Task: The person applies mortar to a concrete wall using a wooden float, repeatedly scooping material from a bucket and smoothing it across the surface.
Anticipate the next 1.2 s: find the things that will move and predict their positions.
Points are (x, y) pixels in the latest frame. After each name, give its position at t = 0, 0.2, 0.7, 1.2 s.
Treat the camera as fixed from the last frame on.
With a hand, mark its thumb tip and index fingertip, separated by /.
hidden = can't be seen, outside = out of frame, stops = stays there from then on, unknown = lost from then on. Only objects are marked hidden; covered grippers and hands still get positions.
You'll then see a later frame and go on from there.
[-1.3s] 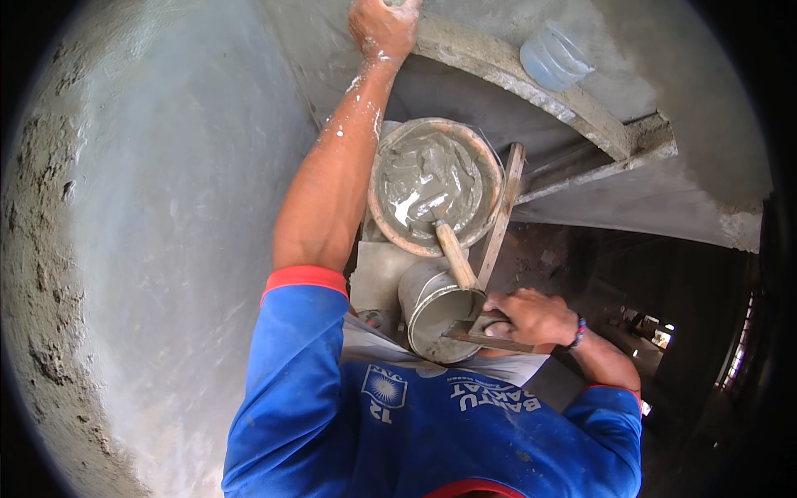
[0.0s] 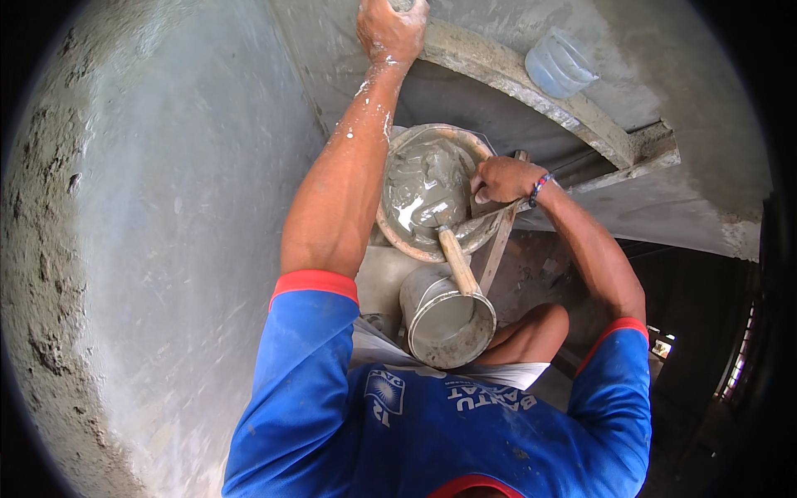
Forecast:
wooden float: (489, 213) (491, 210) (498, 204) (513, 194)
right hand: (481, 200)/(478, 191) (480, 198)/(478, 191) (491, 191)/(486, 189) (521, 181)/(503, 168)

